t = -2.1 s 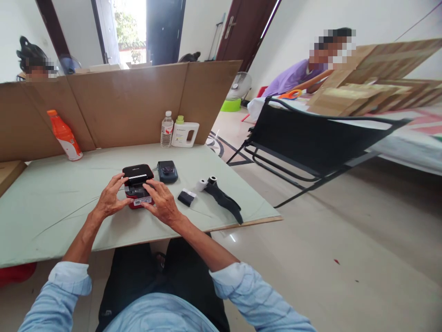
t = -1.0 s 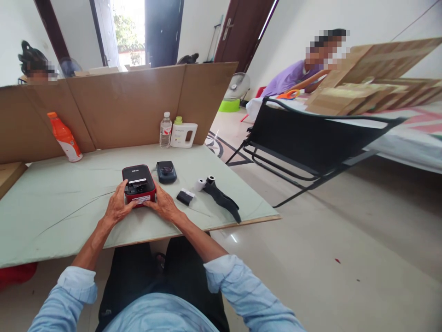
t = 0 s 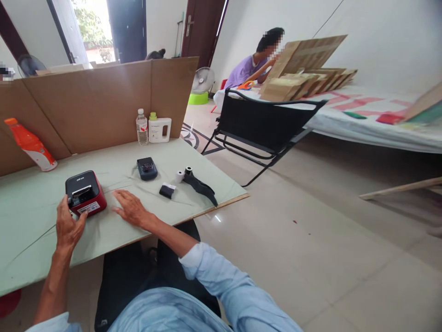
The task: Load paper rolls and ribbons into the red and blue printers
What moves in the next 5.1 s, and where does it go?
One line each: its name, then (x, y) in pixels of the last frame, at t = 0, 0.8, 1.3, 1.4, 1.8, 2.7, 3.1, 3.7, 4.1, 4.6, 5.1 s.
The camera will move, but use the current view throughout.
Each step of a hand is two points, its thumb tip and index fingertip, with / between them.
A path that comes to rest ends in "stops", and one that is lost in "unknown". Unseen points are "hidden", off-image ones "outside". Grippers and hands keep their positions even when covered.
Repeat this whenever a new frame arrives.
small dark blue printer: (147, 169) (147, 166) (145, 165) (140, 165) (133, 182) (134, 184) stops
left hand: (86, 209)/(68, 193) (144, 181)/(138, 163) (145, 177)/(138, 159) (140, 179)/(131, 160) (132, 194)/(123, 175) (129, 193)/(126, 184) (124, 185)/(124, 177) (124, 186)/(124, 174) (125, 185)/(123, 174) (125, 186)/(123, 174) (126, 175)/(124, 178)
right hand: (113, 208)/(108, 194) (156, 182)/(157, 172) (147, 170)/(149, 169) (142, 173)/(144, 171) (135, 191)/(138, 181) (137, 196)/(139, 180) stops

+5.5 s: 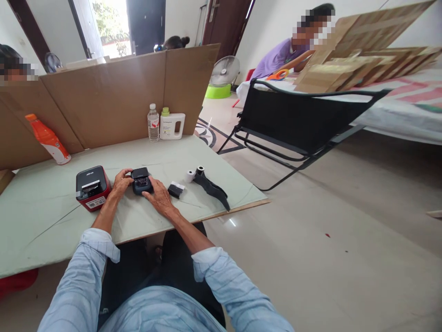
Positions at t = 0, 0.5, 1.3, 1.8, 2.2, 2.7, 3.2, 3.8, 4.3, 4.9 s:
thin black ribbon roll: hidden hidden hidden hidden (137, 177) (140, 173) (136, 170) (194, 175) (204, 172) (184, 180)
left hand: (133, 180)/(133, 170) (132, 164)/(132, 168) (139, 181)/(139, 173) (143, 176)/(142, 176) (137, 182)/(141, 177) (139, 174)/(141, 177) (137, 172)/(139, 170) (185, 175)/(191, 173) (194, 169)/(198, 167) (177, 186)/(173, 172)
right hand: (144, 192)/(147, 176) (144, 192)/(147, 176) (144, 192)/(147, 176) (144, 191)/(146, 176) (144, 192)/(147, 176) (143, 176)/(138, 169) (141, 166)/(138, 168) (195, 177)/(195, 171) (214, 177)/(207, 179) (191, 187)/(188, 192)

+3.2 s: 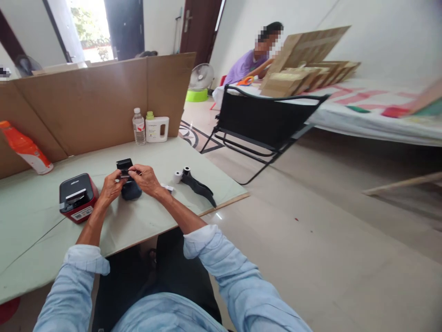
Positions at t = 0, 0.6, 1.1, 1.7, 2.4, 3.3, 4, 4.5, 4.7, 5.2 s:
white roll with short black strip: (169, 190) (169, 190) (169, 190) (167, 186) (163, 197) (150, 201) (139, 194) (130, 180) stops
thin black ribbon roll: (125, 176) (181, 178) (190, 174) (172, 185) stops
left hand: (126, 179)/(128, 177) (173, 179)/(179, 177) (181, 172)/(185, 169) (166, 190)/(161, 176) (160, 197)/(161, 196) (153, 208)/(150, 208) (135, 199)/(141, 197) (126, 182)/(130, 178) (127, 182)/(129, 178) (122, 185)/(131, 182)
right hand: (130, 173)/(126, 174) (183, 180)/(182, 174) (200, 179)/(194, 181) (180, 190)/(177, 194) (171, 200)/(172, 186) (150, 200)/(152, 203) (146, 187)/(144, 189) (137, 177)/(132, 177) (136, 177)/(131, 177) (133, 183)/(130, 185)

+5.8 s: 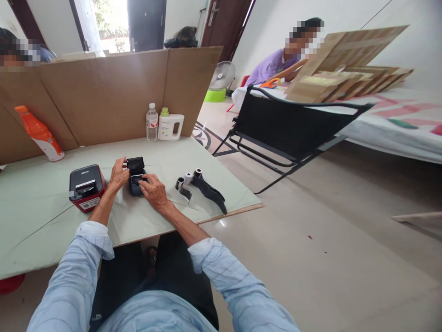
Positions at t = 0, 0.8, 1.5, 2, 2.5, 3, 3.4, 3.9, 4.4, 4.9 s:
small dark blue printer: (137, 177) (137, 182) (139, 183) (132, 185) (132, 188) (131, 188) (131, 188) (131, 189) (133, 188) (130, 191)
left hand: (127, 170)/(128, 157) (139, 196)/(133, 173) (138, 195)/(132, 175) (132, 198)/(126, 178) (132, 198)/(126, 179) (131, 199)/(127, 181) (132, 199)/(128, 182) stops
right hand: (141, 186)/(136, 184) (137, 192)/(140, 175) (137, 192)/(142, 175) (131, 196)/(135, 179) (132, 196)/(136, 178) (132, 196)/(136, 179) stops

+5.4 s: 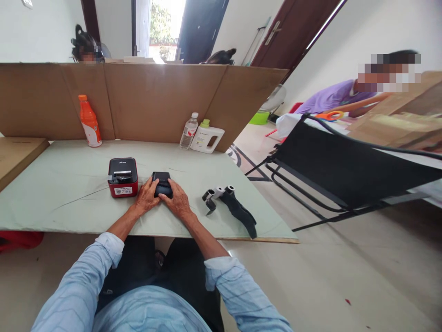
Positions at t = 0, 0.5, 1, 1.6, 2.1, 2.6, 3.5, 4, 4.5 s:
red and black printer: (123, 177) (123, 177) (123, 177) (123, 177) (123, 177) (123, 177) (123, 174) (156, 178) (157, 180)
small dark blue printer: (162, 185) (162, 185) (161, 182) (161, 180) (162, 179) (187, 167) (191, 174) stops
left hand: (159, 196)/(159, 180) (157, 198)/(156, 180) (145, 207)/(148, 195) (141, 207)/(143, 200) (153, 190)/(153, 172) (180, 179)/(180, 160) (124, 189)/(113, 173) (157, 196)/(147, 175) (152, 191)/(150, 172)
right hand: (160, 193)/(167, 178) (160, 193)/(168, 178) (158, 192)/(166, 176) (157, 190)/(165, 174) (158, 188)/(166, 174) (184, 176)/(191, 160) (128, 188)/(133, 170) (157, 193)/(162, 176) (158, 196)/(166, 177)

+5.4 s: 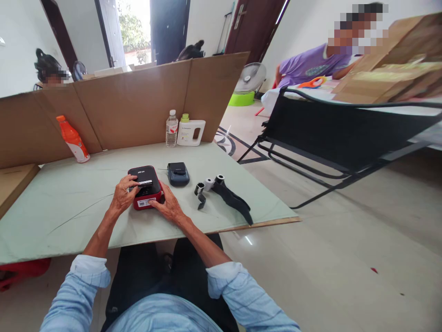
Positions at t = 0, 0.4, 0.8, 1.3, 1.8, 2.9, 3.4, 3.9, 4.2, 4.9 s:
left hand: (138, 187)/(141, 187) (139, 190)/(142, 188) (140, 195)/(140, 186) (138, 198)/(135, 184) (137, 199)/(134, 191) (136, 198)/(133, 187) (139, 195)/(140, 184) (139, 187)/(142, 186) (140, 184)/(142, 188) (130, 171)/(126, 159)
right hand: (150, 201)/(156, 180) (145, 189)/(142, 183) (150, 190)/(145, 191) (149, 195)/(148, 183) (148, 203)/(156, 181) (147, 202)/(155, 180) (147, 202)/(154, 181) (148, 201)/(155, 181) (149, 191)/(150, 175) (150, 189)/(143, 187)

